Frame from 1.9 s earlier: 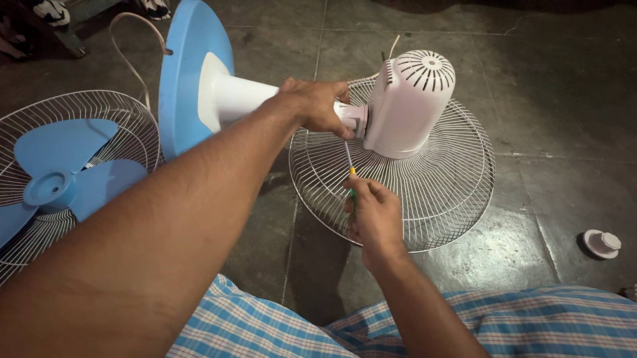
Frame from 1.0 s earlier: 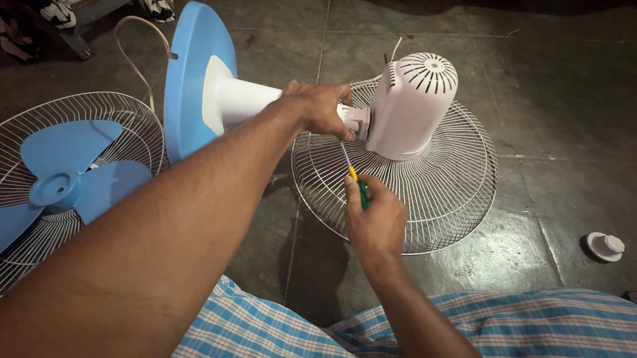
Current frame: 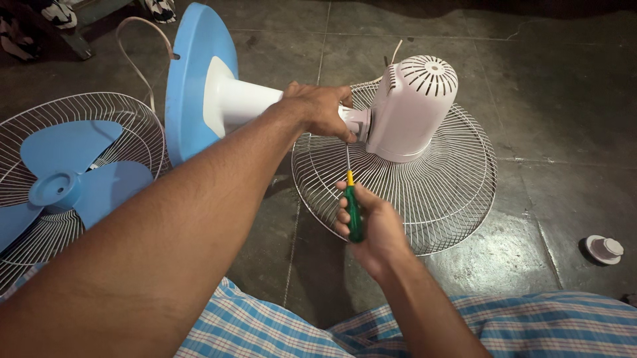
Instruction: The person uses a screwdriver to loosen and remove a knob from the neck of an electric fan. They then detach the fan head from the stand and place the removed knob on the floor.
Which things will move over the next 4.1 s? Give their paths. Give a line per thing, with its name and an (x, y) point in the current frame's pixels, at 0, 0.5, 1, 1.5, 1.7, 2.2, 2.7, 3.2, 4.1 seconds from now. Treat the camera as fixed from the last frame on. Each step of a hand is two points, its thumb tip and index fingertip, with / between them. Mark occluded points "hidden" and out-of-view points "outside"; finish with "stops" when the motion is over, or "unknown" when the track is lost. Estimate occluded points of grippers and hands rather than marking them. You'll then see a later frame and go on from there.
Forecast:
green-handled screwdriver: (351, 194) (355, 193) (362, 188) (360, 185) (361, 182) (382, 188) (624, 198) (559, 215) (532, 221)
left hand: (352, 146)/(346, 107) (351, 146)/(346, 106) (360, 145)/(345, 108) (358, 131)/(328, 135) (360, 131)/(339, 144) (341, 131)/(351, 137) (359, 126)/(359, 138) (393, 168)/(373, 178) (523, 247)/(503, 229)
right hand: (361, 186)/(339, 188) (360, 180)/(341, 186) (375, 175)/(350, 188) (367, 178)/(354, 192) (365, 179)/(353, 193) (383, 180)/(372, 197) (615, 204)/(594, 201) (547, 219)/(533, 215) (514, 241)/(534, 252)

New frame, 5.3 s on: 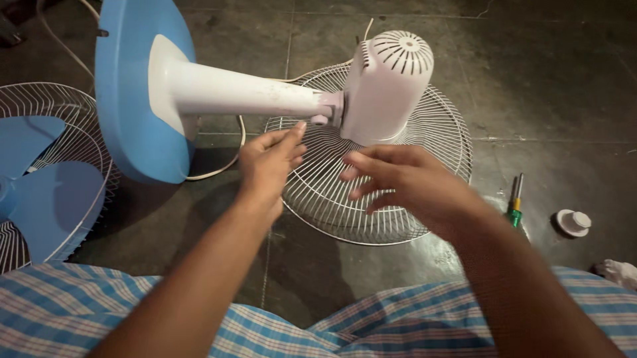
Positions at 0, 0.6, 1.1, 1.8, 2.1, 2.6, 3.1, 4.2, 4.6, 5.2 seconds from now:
left hand: (302, 128)/(302, 136) (313, 124)/(311, 129) (309, 128)/(316, 130) (304, 124)/(298, 123) (321, 129)/(313, 119) (311, 130)/(317, 131) (327, 126)/(318, 124) (296, 131)/(314, 130) (306, 123)/(317, 136) (319, 122)/(325, 119)
right hand: (361, 155)/(348, 171) (334, 126)/(323, 130) (321, 130)/(323, 123) (333, 128)/(325, 132) (332, 126)/(324, 133) (317, 138)/(316, 126) (337, 125)/(319, 127) (308, 147)/(318, 123) (335, 129)/(321, 134) (330, 118)/(315, 133)

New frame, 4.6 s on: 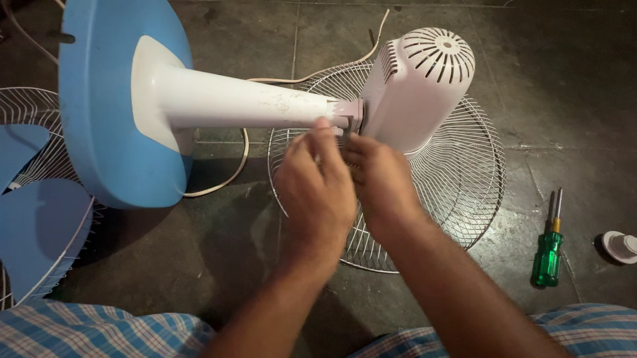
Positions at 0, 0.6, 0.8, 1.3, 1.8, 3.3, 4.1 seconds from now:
left hand: (322, 131)/(333, 145) (339, 132)/(343, 126) (315, 131)/(330, 144) (320, 135)/(329, 139) (338, 132)/(328, 127) (333, 129)/(325, 136) (337, 133)/(327, 130)
right hand: (355, 137)/(337, 141) (350, 126)/(331, 142) (344, 130)/(340, 145) (338, 134)/(332, 137) (345, 140)/(334, 134) (342, 148)/(333, 133) (347, 145)/(337, 139)

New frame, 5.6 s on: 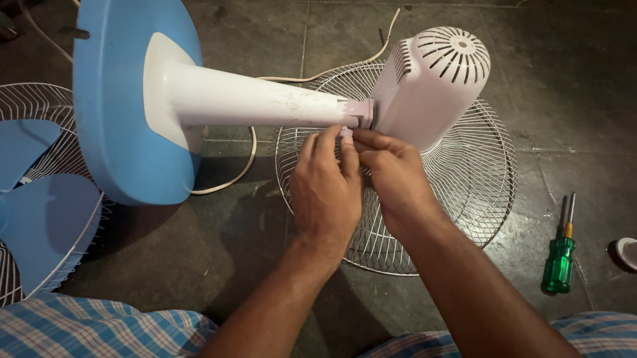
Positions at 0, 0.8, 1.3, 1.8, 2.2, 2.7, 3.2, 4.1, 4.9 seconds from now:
left hand: (349, 136)/(339, 125) (343, 153)/(340, 144) (342, 152)/(339, 124) (336, 156)/(330, 132) (338, 152)/(328, 135) (345, 130)/(340, 136) (329, 137)/(330, 148) (339, 130)/(336, 142) (328, 134)/(327, 140)
right hand: (358, 153)/(346, 131) (352, 159)/(338, 139) (355, 149)/(345, 135) (355, 146)/(352, 133) (359, 142)/(355, 132) (354, 133)/(347, 132) (346, 139)/(347, 132) (357, 131)/(357, 133) (346, 132)/(341, 137)

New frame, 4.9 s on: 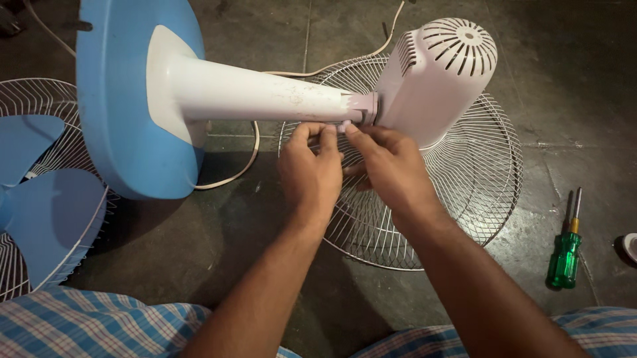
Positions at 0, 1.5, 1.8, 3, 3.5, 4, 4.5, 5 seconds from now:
small white knob with bolt: (341, 128) (346, 129) (345, 132) (341, 143) stops
left hand: (331, 128)/(330, 135) (340, 129)/(337, 139) (335, 129)/(334, 130) (359, 117)/(353, 87) (356, 116)/(357, 81) (357, 96)/(362, 98) (361, 96)/(342, 91) (355, 95)/(343, 98)
right hand: (349, 126)/(344, 132) (355, 129)/(348, 132) (350, 136)/(351, 132) (339, 148)/(348, 146) stops

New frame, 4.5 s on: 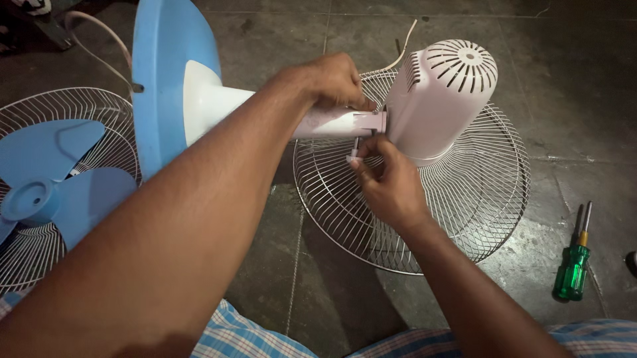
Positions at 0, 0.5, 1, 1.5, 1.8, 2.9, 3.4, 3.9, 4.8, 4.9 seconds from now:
small white knob with bolt: (353, 158) (351, 159) (354, 160) (353, 160) (353, 159) (349, 158) (354, 159) (351, 160) (338, 193) (336, 197)
left hand: (370, 112)/(353, 107) (364, 111)/(353, 113) (359, 110)/(351, 107) (366, 110)/(353, 111) (365, 112)/(353, 114) (357, 114)/(355, 116) (354, 111)/(355, 109) (355, 139)/(343, 121) (358, 133)/(354, 113) (354, 138)/(349, 112)
right hand: (351, 163)/(359, 159) (349, 165)/(360, 161) (350, 165)/(357, 161) (349, 166)/(359, 162) (350, 165)/(358, 161) (346, 163)/(356, 159) (353, 160)/(358, 140) (360, 166)/(356, 146) (306, 228)/(311, 218) (324, 197)/(334, 189)

